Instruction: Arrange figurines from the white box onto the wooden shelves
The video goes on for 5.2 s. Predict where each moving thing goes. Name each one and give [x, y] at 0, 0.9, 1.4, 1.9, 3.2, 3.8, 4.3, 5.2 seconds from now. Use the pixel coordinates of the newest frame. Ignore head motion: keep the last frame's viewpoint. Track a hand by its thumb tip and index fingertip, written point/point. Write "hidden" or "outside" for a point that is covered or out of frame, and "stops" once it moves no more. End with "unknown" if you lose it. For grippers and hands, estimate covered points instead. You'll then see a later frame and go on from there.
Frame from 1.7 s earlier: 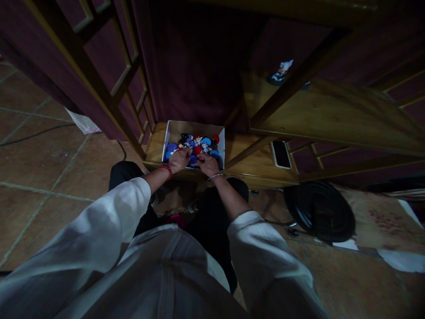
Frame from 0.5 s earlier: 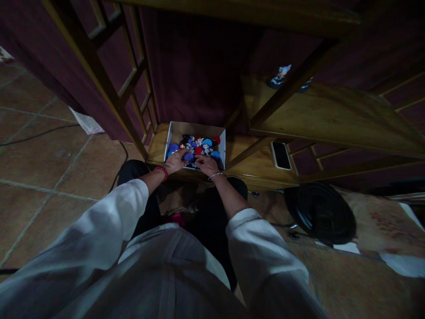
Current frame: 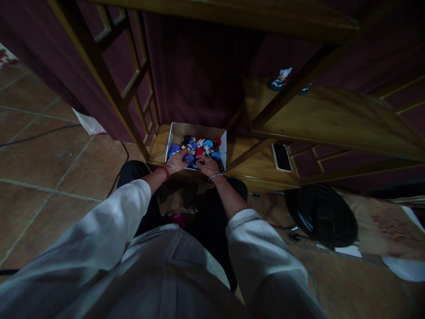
red figurine: [199, 152] [199, 152] [198, 153] [199, 155] [196, 159] [193, 156] [192, 156] [188, 157]
right hand: [198, 163]/[195, 159] [202, 156]/[203, 148] [201, 157]/[201, 152] [202, 157]/[200, 153] [202, 160]/[201, 158] [197, 164]/[197, 162] [202, 163]/[201, 163] [201, 162]/[201, 162]

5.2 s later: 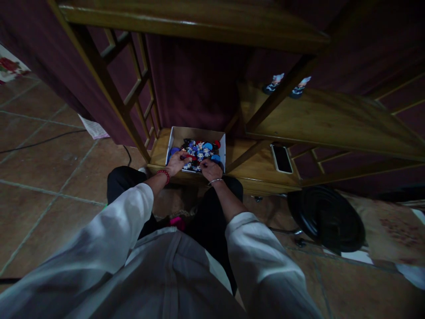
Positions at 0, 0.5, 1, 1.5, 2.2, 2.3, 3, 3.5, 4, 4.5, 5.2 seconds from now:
red figurine: [188, 159] [188, 159] [191, 158] [191, 157] [192, 159] [192, 159] [195, 155] [192, 155] [200, 155] [198, 152] [198, 152]
right hand: [201, 165]/[200, 165] [201, 164]/[201, 165] [199, 167]/[199, 164] [199, 169]/[199, 166] [197, 169]/[199, 160] [198, 168]/[200, 159] [201, 160]/[201, 155] [198, 160]/[198, 155] [203, 161]/[201, 156] [208, 166]/[209, 162] [209, 164]/[208, 158]

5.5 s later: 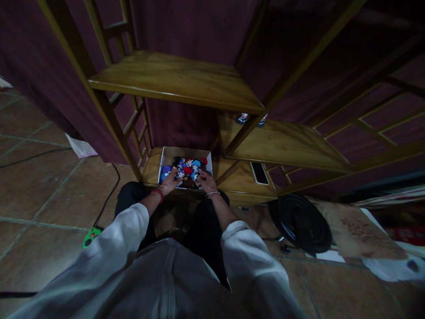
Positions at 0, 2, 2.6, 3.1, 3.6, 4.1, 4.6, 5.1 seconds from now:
right hand: [197, 178]/[197, 172] [197, 185]/[196, 183] [196, 184]/[196, 180] [198, 182]/[196, 180] [188, 179]/[187, 175] [187, 180]/[187, 178] [192, 176]/[193, 174] [192, 177]/[192, 175]

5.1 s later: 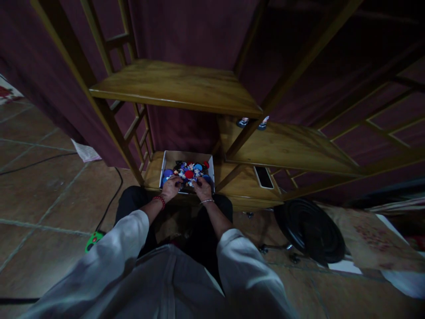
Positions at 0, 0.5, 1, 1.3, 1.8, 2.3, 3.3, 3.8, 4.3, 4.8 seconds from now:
left hand: [179, 184]/[184, 183] [183, 188]/[185, 185] [183, 187]/[186, 187] [183, 186]/[186, 181] [186, 187]/[187, 180] [178, 181]/[179, 176] [178, 180]/[178, 177] [174, 176]/[174, 173] stops
right hand: [193, 181]/[194, 179] [194, 181]/[194, 178] [194, 181]/[194, 178] [192, 181]/[192, 177] [188, 185]/[188, 180] [190, 186]/[188, 184] [186, 189]/[186, 185] [180, 183]/[180, 179] [180, 183]/[179, 180] [178, 182]/[177, 181]

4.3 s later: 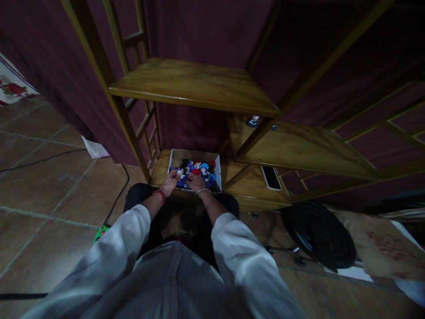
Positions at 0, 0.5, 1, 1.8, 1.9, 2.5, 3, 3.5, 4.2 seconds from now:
purple figurine: [181, 183] [180, 183] [189, 177] [193, 171] [193, 171] [192, 169] stops
right hand: [187, 181]/[186, 179] [185, 181]/[183, 179] [191, 176]/[191, 173] [194, 174]/[195, 170] unknown

